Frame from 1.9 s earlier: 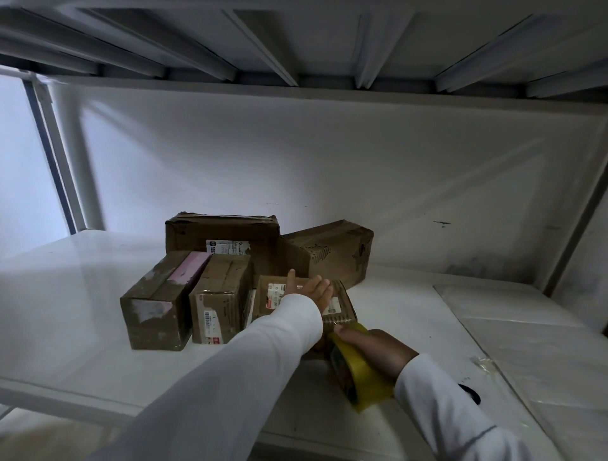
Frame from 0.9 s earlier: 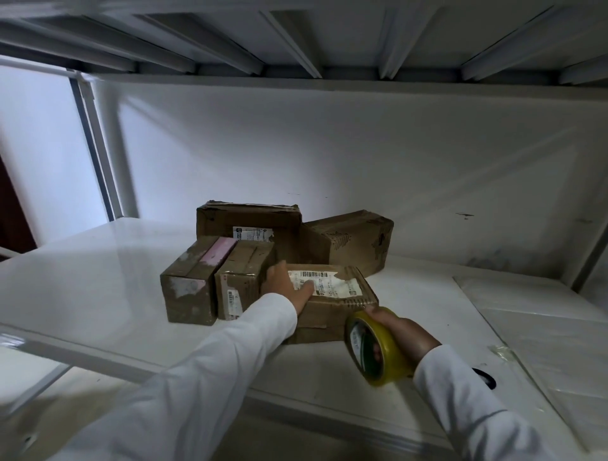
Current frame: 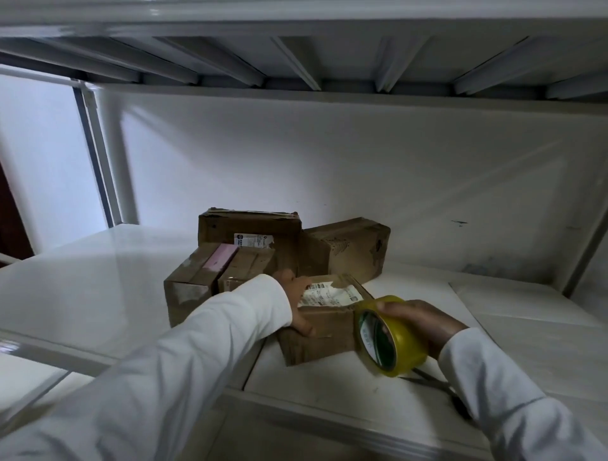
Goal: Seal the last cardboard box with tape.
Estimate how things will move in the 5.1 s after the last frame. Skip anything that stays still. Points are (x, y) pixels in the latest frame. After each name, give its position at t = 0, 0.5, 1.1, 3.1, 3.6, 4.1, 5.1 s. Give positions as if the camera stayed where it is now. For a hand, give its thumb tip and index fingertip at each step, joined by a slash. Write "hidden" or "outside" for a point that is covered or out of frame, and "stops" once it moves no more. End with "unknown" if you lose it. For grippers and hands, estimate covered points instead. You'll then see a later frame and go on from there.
small cardboard box with white shipping label: (325, 319) (343, 333) (343, 337) (342, 340) (344, 346) (347, 350) (351, 352)
yellow tape roll: (389, 336) (384, 277) (380, 279) (382, 286) (376, 287) (376, 286) (381, 286)
left hand: (316, 329)/(310, 279) (342, 299)/(326, 266) (343, 337)/(357, 288) (370, 321)/(362, 293) (347, 296)/(326, 288) (343, 295)/(325, 292) (357, 305)/(341, 299)
right hand: (371, 306)/(374, 311) (373, 241)/(362, 262) (371, 240)/(355, 265) (376, 247)/(363, 273) (373, 251)/(363, 278) (368, 247)/(362, 270) (367, 244)/(365, 270)

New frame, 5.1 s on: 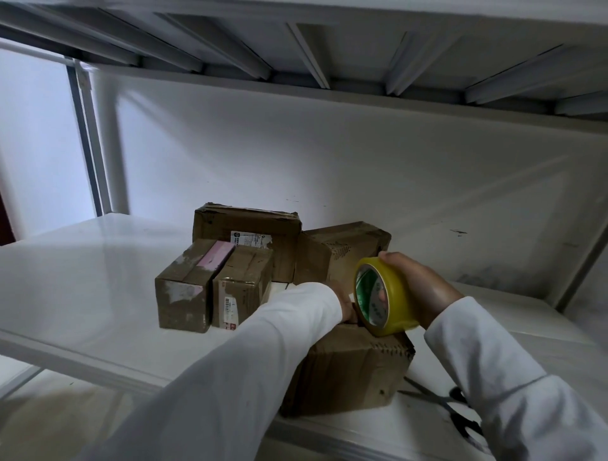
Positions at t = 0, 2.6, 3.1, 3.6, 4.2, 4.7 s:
yellow tape roll: (386, 297) hidden (422, 387) (413, 404) (411, 416) (412, 426)

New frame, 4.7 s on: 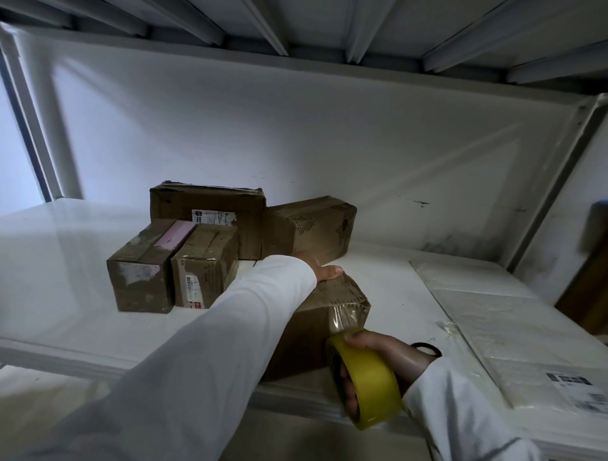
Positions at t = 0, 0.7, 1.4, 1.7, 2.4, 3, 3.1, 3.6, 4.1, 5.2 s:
small cardboard box with white shipping label: (315, 323) (314, 322) (287, 328) (296, 340) (294, 334) (301, 335) (300, 332) (300, 340) (299, 351) (279, 284)
yellow tape roll: (364, 377) (366, 371) (346, 288) (322, 272) (371, 334) (367, 385) (366, 382) (367, 374) (369, 375) (317, 251)
left hand: (341, 267)/(313, 273) (343, 263)/(319, 271) (301, 294)/(290, 284) (327, 319)/(316, 282) (336, 336)/(305, 273) (339, 332)/(299, 287) (335, 294)/(301, 284) (353, 311)/(383, 266) (345, 301)/(346, 253) (296, 298)/(276, 234)
right hand: (333, 351)/(337, 380) (348, 321)/(348, 348) (335, 265)/(333, 280) (312, 240)/(310, 261) (336, 286)/(351, 321) (340, 335)/(345, 373) (339, 330)/(342, 364) (337, 326)/(348, 348) (340, 323)/(347, 352) (304, 219)/(302, 241)

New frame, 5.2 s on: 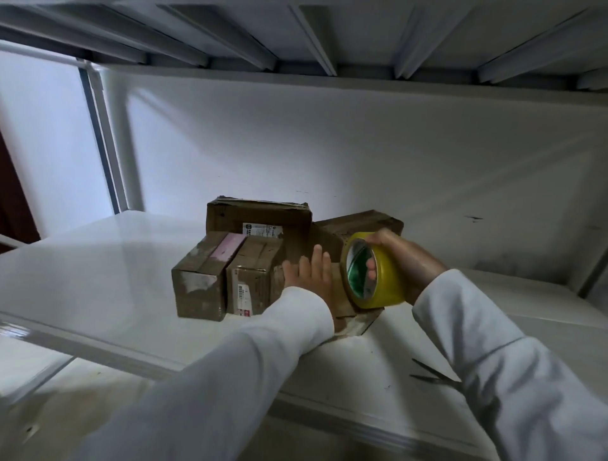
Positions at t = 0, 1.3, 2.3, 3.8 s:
small cardboard box with white shipping label: (328, 299) (327, 322) (333, 322) (336, 321)
yellow tape roll: (373, 270) (368, 286) (392, 363) (395, 361)
left hand: (346, 315)/(326, 249) (360, 327)/(328, 252) (353, 317)/(326, 259) (355, 271)/(341, 261)
right hand: (360, 237)/(357, 259) (356, 246)/(356, 273) (367, 313)/(376, 330) (376, 319)/(384, 337)

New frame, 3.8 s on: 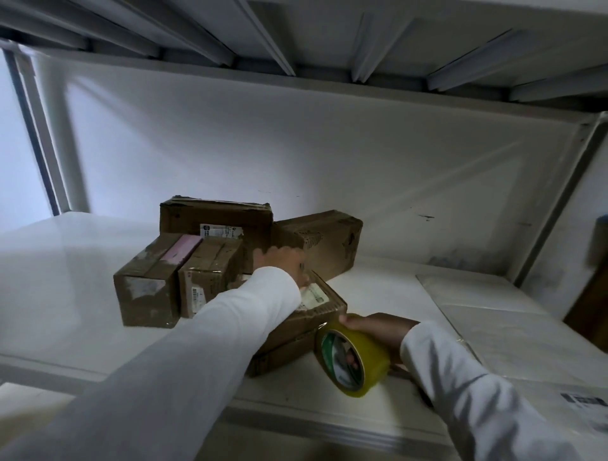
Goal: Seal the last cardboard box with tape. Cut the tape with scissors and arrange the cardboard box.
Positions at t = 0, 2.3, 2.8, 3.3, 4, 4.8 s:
small cardboard box with white shipping label: (296, 321) (287, 312) stops
black-handled scissors: (410, 377) hidden hidden (357, 300) (422, 338) hidden
left hand: (315, 271)/(302, 261) (347, 323)/(320, 281) stops

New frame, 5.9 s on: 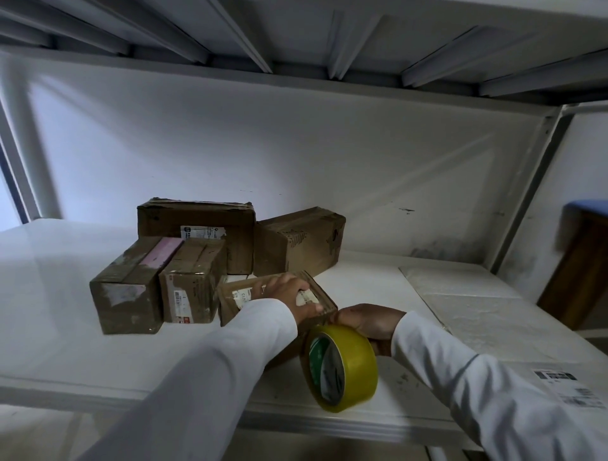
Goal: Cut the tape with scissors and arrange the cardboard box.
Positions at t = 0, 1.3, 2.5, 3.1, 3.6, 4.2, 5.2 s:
yellow tape roll: (340, 367) (338, 371) (339, 373) (338, 372) (338, 372) (355, 363) (384, 345)
black-handled scissors: hidden (373, 325) (371, 313) (356, 315) (415, 326) hidden (448, 331)
left hand: (319, 302)/(310, 283) (329, 323)/(313, 285) (328, 323)/(313, 286) (329, 323)/(313, 286) (329, 322)/(313, 286) (329, 288)/(333, 278) (387, 335)/(372, 308)
right hand: (323, 316)/(321, 327) (396, 327)/(388, 309) (392, 327)/(381, 332) (368, 324)/(370, 331) (425, 338)/(441, 342) (344, 369)/(345, 357) (384, 369)/(382, 354)

